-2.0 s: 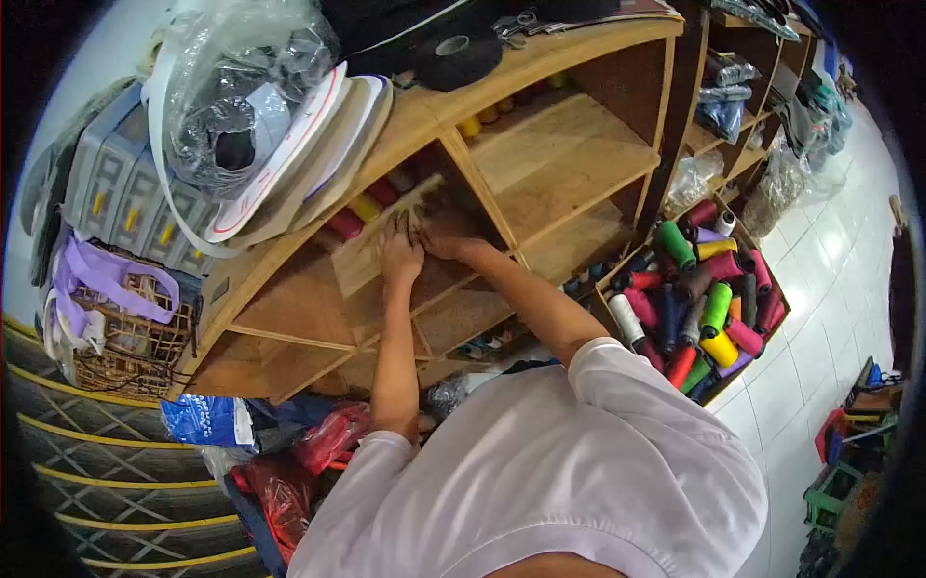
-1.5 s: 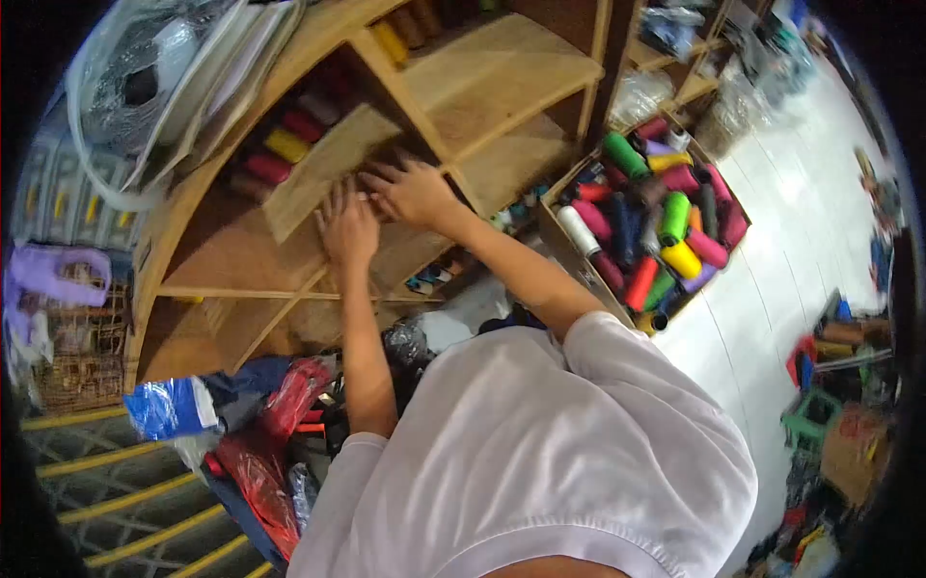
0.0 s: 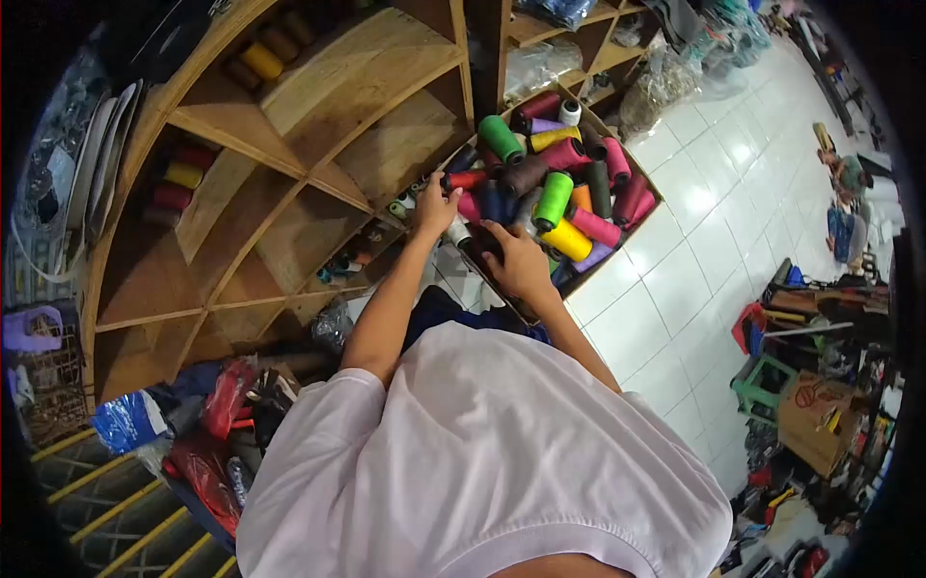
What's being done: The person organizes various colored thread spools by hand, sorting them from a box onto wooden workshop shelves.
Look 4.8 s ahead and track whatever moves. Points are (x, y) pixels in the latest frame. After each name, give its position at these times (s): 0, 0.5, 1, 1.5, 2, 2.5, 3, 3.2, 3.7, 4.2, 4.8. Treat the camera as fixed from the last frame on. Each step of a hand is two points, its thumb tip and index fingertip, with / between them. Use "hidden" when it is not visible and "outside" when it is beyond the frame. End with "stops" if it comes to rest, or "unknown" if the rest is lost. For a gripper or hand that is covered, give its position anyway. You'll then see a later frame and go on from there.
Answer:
small red thread spool: (464, 179) (456, 183) (441, 186) (302, 241) (205, 167) (218, 150) (221, 129) (220, 123) stops
navy thread spool: hidden hidden (451, 165) (446, 153) (233, 207) (237, 160) (235, 162) (234, 169) (233, 172) (232, 174) (238, 160)
left hand: (460, 192)/(443, 174) (462, 190)/(443, 176) (432, 189)/(414, 179) (294, 233)/(285, 208) (204, 160)/(195, 157) (231, 156)/(220, 150) (230, 147)/(229, 143) (227, 145)/(226, 143) (230, 134)/(228, 134) (244, 133)/(242, 132) (224, 172)/(231, 165)
right hand: (490, 256)/(489, 223) (466, 175)/(469, 155) (460, 164)/(454, 144) (447, 167)/(455, 138) (232, 230)/(246, 194) (241, 180)/(256, 158) (243, 185)/(258, 161) (241, 196)/(260, 168) (241, 196)/(256, 171) (241, 197)/(255, 172) (239, 190)/(260, 162)

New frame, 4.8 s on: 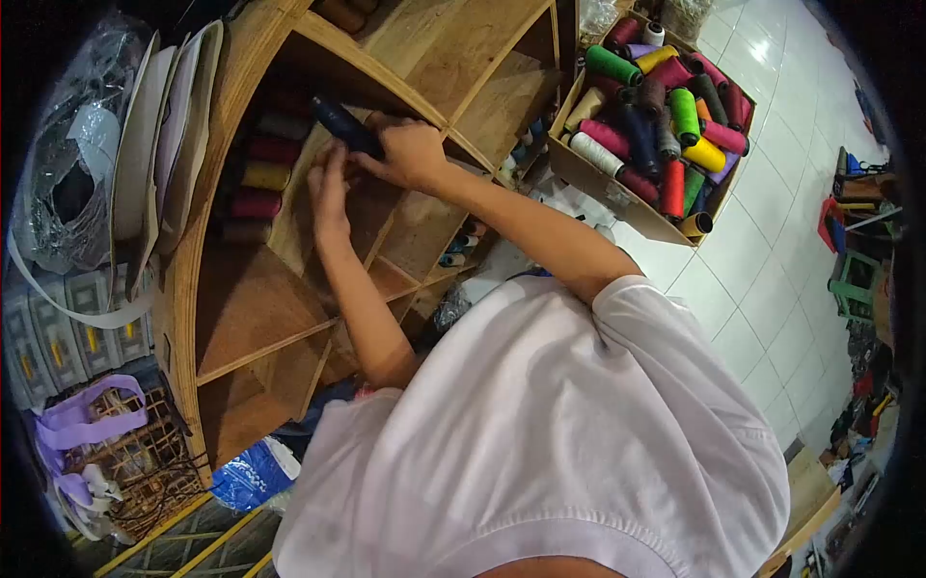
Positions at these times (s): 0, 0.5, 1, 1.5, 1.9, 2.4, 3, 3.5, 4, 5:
left hand: (333, 144)/(334, 139) (253, 119)/(207, 111) (231, 121)/(198, 103) (257, 80)/(230, 72) (265, 80)/(241, 72) (266, 83)/(244, 76) (282, 109)/(262, 106) (303, 215)/(291, 210) (293, 191)/(291, 183) (397, 221)/(350, 206)
right hand: (359, 160)/(376, 125) (363, 195)/(367, 149) (367, 197)/(372, 155) (366, 195)/(372, 155) (366, 195)/(375, 160) (365, 194)/(379, 164) (365, 193)/(369, 163) (369, 185)/(368, 161) (367, 186)/(367, 163) (417, 225)/(379, 183)

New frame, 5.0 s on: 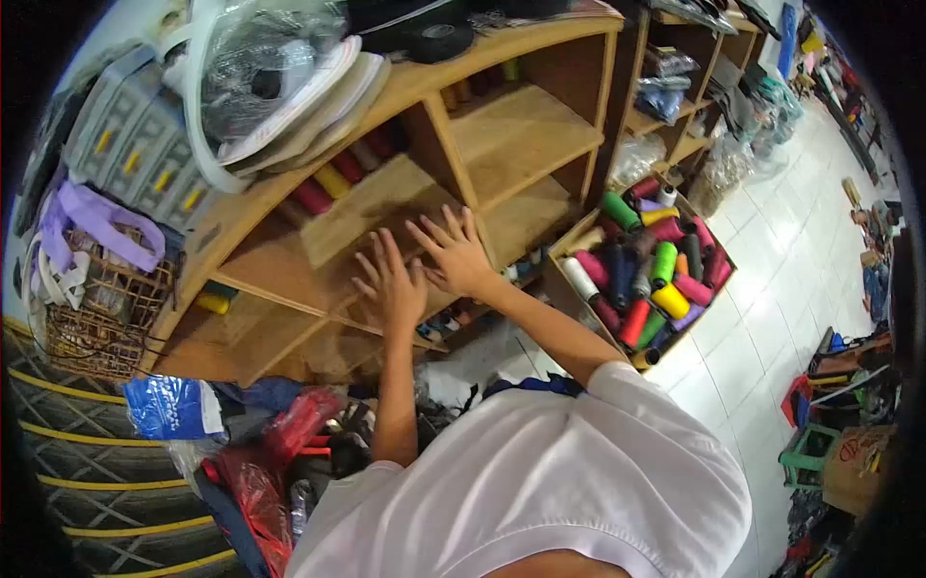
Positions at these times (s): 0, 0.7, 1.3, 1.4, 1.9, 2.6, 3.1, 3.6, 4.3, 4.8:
pale yellow thread spool: (645, 358) (645, 358) (653, 354) (651, 355) (651, 319) (508, 322) (322, 236) (300, 228) stops
left hand: (413, 259)/(387, 231) (613, 332)/(599, 299) (623, 355)/(616, 331) (623, 354)/(616, 330) (631, 355)/(624, 334) (508, 345)/(505, 334) (425, 405)/(426, 399) (421, 434)/(424, 432) (436, 435)/(443, 433) (436, 426)/(438, 426)
right hand: (425, 270)/(415, 226) (656, 325)/(655, 310) (655, 366)/(658, 342) (655, 368)/(656, 345) (665, 327)/(672, 313) (523, 350)/(517, 323) (331, 262)/(332, 240) (305, 244)/(312, 222) (320, 256)/(320, 229) (358, 296)/(350, 262)

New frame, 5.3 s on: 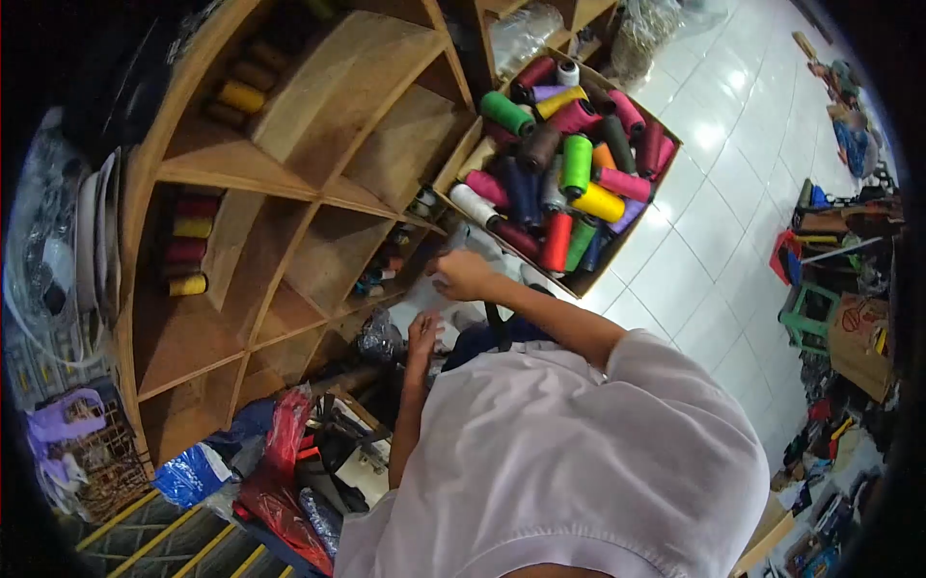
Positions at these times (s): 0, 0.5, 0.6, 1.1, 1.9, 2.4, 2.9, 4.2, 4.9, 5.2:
white thread spool: (473, 204) (474, 203) (475, 203) (420, 255) (310, 359) (222, 313) (189, 299) (201, 272) stops
navy thread spool: (515, 188) (515, 188) (518, 185) (446, 227) (284, 323) (230, 260) (215, 234) (218, 241) (213, 246) (214, 249)
left hand: (433, 315)/(435, 311) (499, 223)/(489, 195) (501, 222)/(494, 200) (416, 280)/(408, 270) (313, 386)/(314, 365) (241, 329)/(229, 316) (183, 298)/(170, 302) (205, 280)/(203, 285) stops
right hand: (438, 288)/(429, 273) (526, 238)/(517, 204) (522, 235)/(515, 204) (463, 247)/(466, 244) (283, 351)/(278, 348) (230, 296)/(225, 278) (211, 265)/(211, 241) (215, 259)/(208, 226) stops

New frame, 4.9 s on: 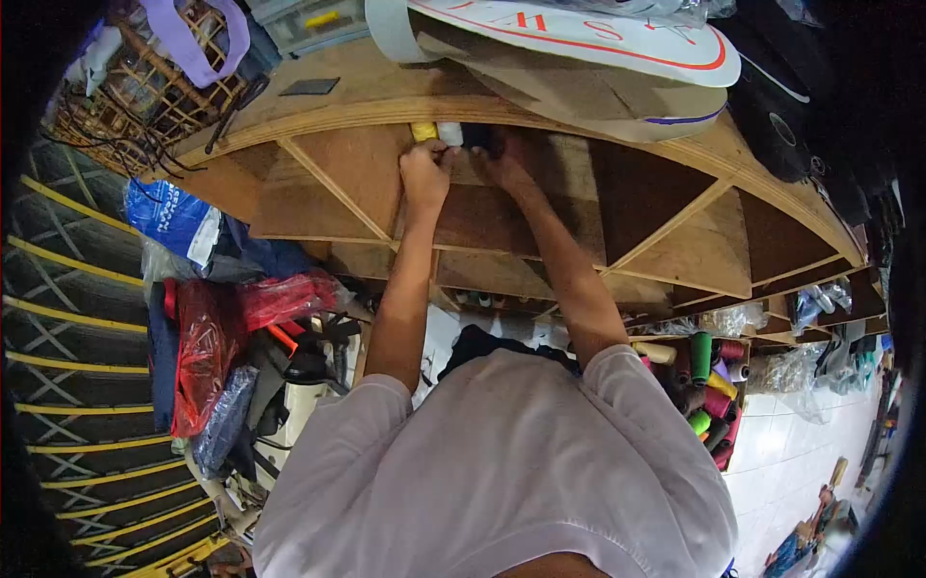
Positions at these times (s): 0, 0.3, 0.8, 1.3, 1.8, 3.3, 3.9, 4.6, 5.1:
bright red thread spool: (633, 450) (633, 450) (633, 450) (633, 450) (633, 450) (634, 453) (629, 453) (627, 471) (593, 420)
dark green thread spool: (638, 463) (638, 463) (638, 463) (638, 463) (638, 463) (639, 466) (633, 477) (650, 483) (630, 460)
left hand: (452, 148)/(444, 147) (449, 148)/(444, 147) (445, 162)/(444, 160) (474, 212)/(465, 184) (489, 298)/(477, 246) (632, 464)/(631, 450) (623, 472)/(632, 447) (625, 493)/(638, 459) (586, 451)/(599, 413)
right hand: (469, 148)/(493, 124) (472, 154)/(498, 129) (478, 159)/(498, 133) (490, 197)/(513, 170) (501, 314)/(526, 267) (636, 482)/(667, 469) (640, 483)/(653, 483) (676, 474)/(671, 463) (621, 484)/(644, 428)

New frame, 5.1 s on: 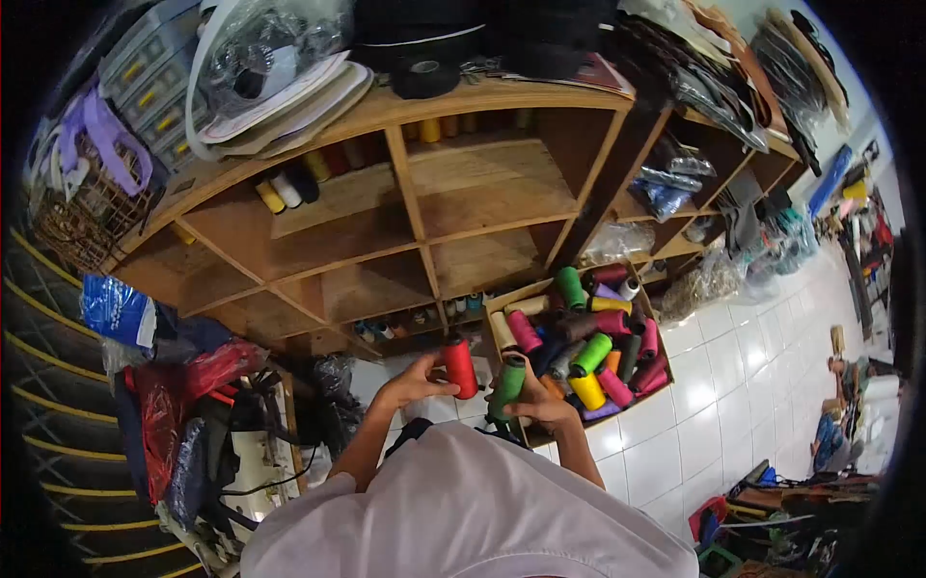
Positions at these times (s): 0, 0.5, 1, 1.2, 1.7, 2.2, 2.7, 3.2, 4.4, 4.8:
bright red thread spool: (459, 367) (308, 237) (316, 192) (312, 189) (316, 180) stops
dark green thread spool: (506, 387) (336, 254) (325, 186) (327, 181) (332, 174) (337, 172) (338, 174) (333, 175) (340, 171) (346, 175)
left hand: (459, 394)/(463, 360) (332, 260)/(319, 236) (331, 201)/(315, 191) (325, 198)/(309, 196) (317, 198)/(313, 194) (317, 198)/(315, 195) (305, 193)/(297, 197) (308, 216)/(298, 205) (353, 210)/(352, 183) (355, 211)/(351, 200)
right hand: (504, 410)/(505, 355) (351, 277)/(372, 234) (330, 201)/(354, 168) (335, 193)/(351, 165) (336, 186)/(353, 171) (337, 192)/(354, 173) (333, 195)/(354, 172) (333, 215)/(356, 171) (470, 406)/(488, 386) (546, 413)/(553, 401)

